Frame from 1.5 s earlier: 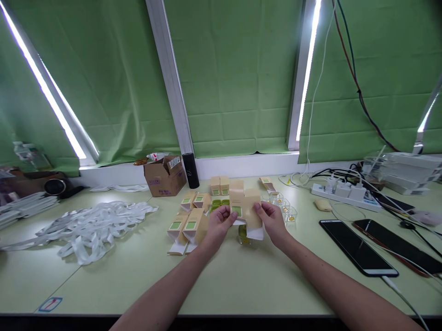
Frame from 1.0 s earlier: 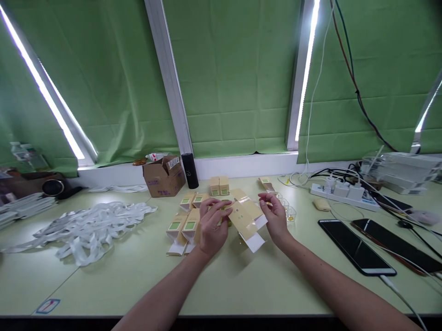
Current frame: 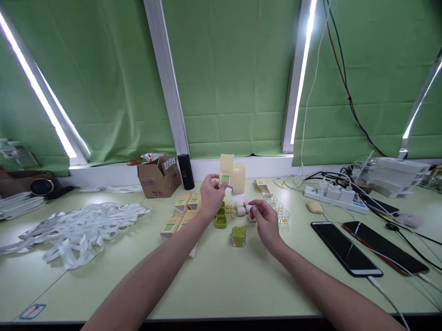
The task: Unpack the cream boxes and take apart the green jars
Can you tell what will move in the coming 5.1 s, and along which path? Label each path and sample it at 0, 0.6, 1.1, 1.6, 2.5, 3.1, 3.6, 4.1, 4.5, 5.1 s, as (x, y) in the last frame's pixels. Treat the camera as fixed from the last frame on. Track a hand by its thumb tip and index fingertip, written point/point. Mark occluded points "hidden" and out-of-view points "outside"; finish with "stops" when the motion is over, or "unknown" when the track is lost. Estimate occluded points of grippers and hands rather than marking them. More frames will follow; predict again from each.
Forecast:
cream cardboard box: (232, 177) (242, 186) (249, 188) stops
green hinged jar shell: (239, 234) (239, 234) (239, 234) (239, 234) (239, 233) (236, 204) (239, 205) (238, 206) (235, 209) (234, 214)
clear plastic jar cover: (239, 243) (239, 243) (239, 243) (239, 243) (239, 241) (238, 210) stops
left hand: (227, 183)/(221, 179) (241, 184)/(239, 182) (247, 190)/(246, 185) (254, 190)/(252, 183) (232, 241)/(241, 225) (238, 206)/(238, 205) (230, 205)/(235, 212) (235, 209)/(235, 208) (237, 214)/(233, 201) (226, 219)/(234, 210)
right hand: (252, 205)/(250, 206) (250, 206)/(247, 207) (249, 207)/(245, 209) (251, 206)/(247, 206) (251, 205)/(250, 206) (240, 216)/(244, 204) (246, 209)/(244, 206) (238, 216)/(241, 204) (241, 217)/(243, 203) (241, 220)/(246, 203)

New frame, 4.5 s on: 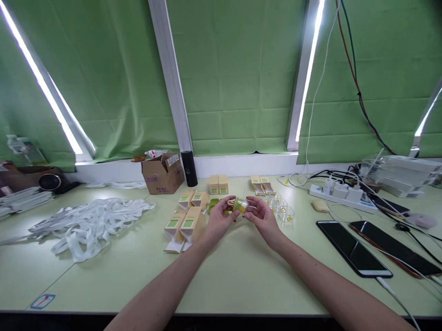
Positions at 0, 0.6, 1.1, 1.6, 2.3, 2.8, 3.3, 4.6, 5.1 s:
green hinged jar shell: (239, 206) (238, 211) (242, 210) (242, 212) (239, 212) (225, 203) stops
clear plastic jar cover: (242, 207) (244, 208) (247, 211) (246, 212) (245, 211) (243, 210) (243, 210) (279, 215) (278, 216)
left hand: (241, 211)/(236, 198) (230, 215)/(238, 207) (238, 217)/(241, 203) (236, 211)/(242, 210) (231, 209)/(236, 212) (223, 197)/(223, 201) stops
right hand: (246, 214)/(247, 200) (245, 217)/(250, 200) (247, 219)/(246, 202) (243, 220)/(242, 205) (242, 221)/(239, 206) (245, 219)/(243, 204) (245, 217)/(248, 201) (279, 217)/(277, 221) (282, 212)/(276, 211)

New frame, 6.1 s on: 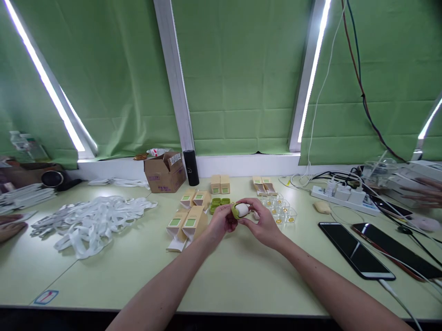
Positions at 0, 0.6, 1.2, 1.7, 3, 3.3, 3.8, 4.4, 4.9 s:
green hinged jar shell: (235, 211) (241, 209) (241, 212) (239, 213) (235, 211) (235, 212) (237, 209) (231, 204) (230, 204)
white inner jar: (242, 210) (243, 208) (243, 206) (245, 209) (242, 210) (245, 209) (247, 204) (257, 197) (257, 199)
left hand: (237, 209)/(236, 215) (240, 204)/(237, 210) (241, 207)/(240, 205) (243, 208)/(242, 205) (240, 214)/(245, 207) (243, 213)/(245, 203) (243, 212)/(241, 202) (233, 206)/(231, 195) (233, 206)/(229, 195)
right hand: (240, 219)/(239, 204) (247, 205)/(245, 213) (243, 216)/(243, 203) (245, 214)/(242, 203) (247, 213)/(239, 205) (248, 213)/(243, 205) (248, 205)/(247, 202) (261, 195)/(256, 194) (251, 204)/(255, 191)

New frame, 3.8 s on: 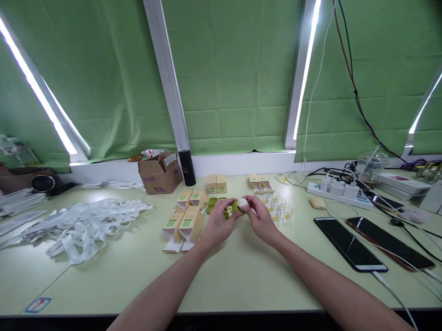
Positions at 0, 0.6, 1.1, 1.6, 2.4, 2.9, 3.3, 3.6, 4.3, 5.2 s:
green hinged jar shell: (232, 209) (226, 203) (225, 203) (224, 202) (224, 203) (223, 202) (223, 202) (224, 202) (235, 205) (236, 208)
white inner jar: (242, 203) (252, 196) (252, 198) hidden hidden hidden hidden hidden (253, 214) (253, 214)
left hand: (239, 211)/(237, 202) (229, 206)/(226, 195) (228, 205)/(225, 194) (228, 204)/(224, 194) (228, 204)/(224, 194) (227, 203)/(222, 194) (227, 203)/(222, 194) (228, 205)/(222, 194) (235, 207)/(233, 206) (235, 208)/(235, 200)
right hand: (244, 204)/(242, 201) (256, 194)/(251, 193) (246, 203)/(250, 190) (252, 213)/(243, 208) (251, 220)/(242, 213) (251, 219)/(244, 212) (252, 218)/(246, 212) (254, 216)/(246, 207) (239, 219)/(241, 199) (241, 214)/(243, 201)

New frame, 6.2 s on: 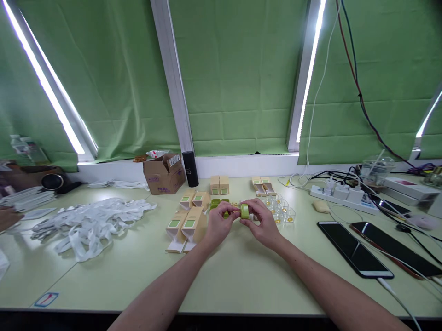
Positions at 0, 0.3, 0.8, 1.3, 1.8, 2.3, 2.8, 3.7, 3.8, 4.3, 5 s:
green hinged jar shell: (241, 211) (241, 212) (240, 207) (238, 209) (236, 211) (237, 213) (238, 213) (239, 212) (238, 212) (236, 209) (218, 198)
small gold clasp: hidden hidden hidden hidden hidden hidden hidden (246, 213) (245, 213) (243, 213) (234, 212)
left hand: (239, 212)/(238, 213) (240, 213)/(238, 215) (240, 212)/(238, 203) (241, 214)/(240, 201) (242, 217)/(239, 204) (241, 218)/(243, 207) (241, 218)/(244, 206) (239, 215)/(241, 204) (239, 214)/(241, 204) (235, 212)/(237, 201) (222, 202)/(216, 191)
right hand: (242, 219)/(240, 206) (242, 220)/(240, 206) (245, 211)/(242, 198) (244, 215)/(245, 199) (248, 214)/(242, 208) (249, 212)/(241, 213) (250, 211)/(245, 214) (249, 211)/(245, 216) (249, 211)/(245, 217) (249, 212)/(244, 217) (239, 211)/(237, 215)

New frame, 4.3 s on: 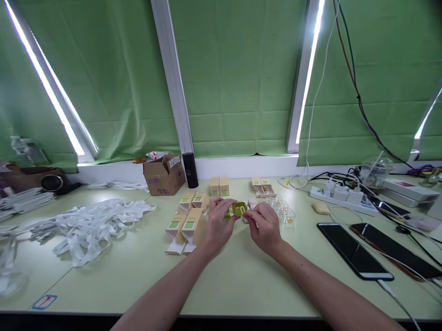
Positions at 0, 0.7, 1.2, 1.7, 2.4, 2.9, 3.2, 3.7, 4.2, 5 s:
green hinged jar shell: (235, 211) (218, 199) (218, 199) (227, 204) (238, 207) (242, 209) (239, 210) (231, 209) (220, 221) (220, 221)
small gold clasp: (243, 214) (234, 214) (233, 215) hidden hidden hidden hidden hidden (237, 215) (237, 215)
left hand: (235, 213)/(237, 203) (222, 203)/(216, 192) (222, 203)/(216, 192) (231, 209)/(227, 196) (235, 207)/(239, 217) (233, 207)/(239, 221) (233, 215)/(239, 203) (230, 213)/(232, 201) (211, 221)/(213, 212) (209, 225)/(211, 223)
right hand: (249, 213)/(244, 219) (239, 212)/(237, 217) (237, 210)/(234, 214) (247, 219)/(243, 216) (242, 220)/(246, 204) (245, 217)/(247, 204) (246, 214)/(246, 204) (251, 210)/(245, 203) (246, 216)/(241, 213) (235, 238)/(227, 231)

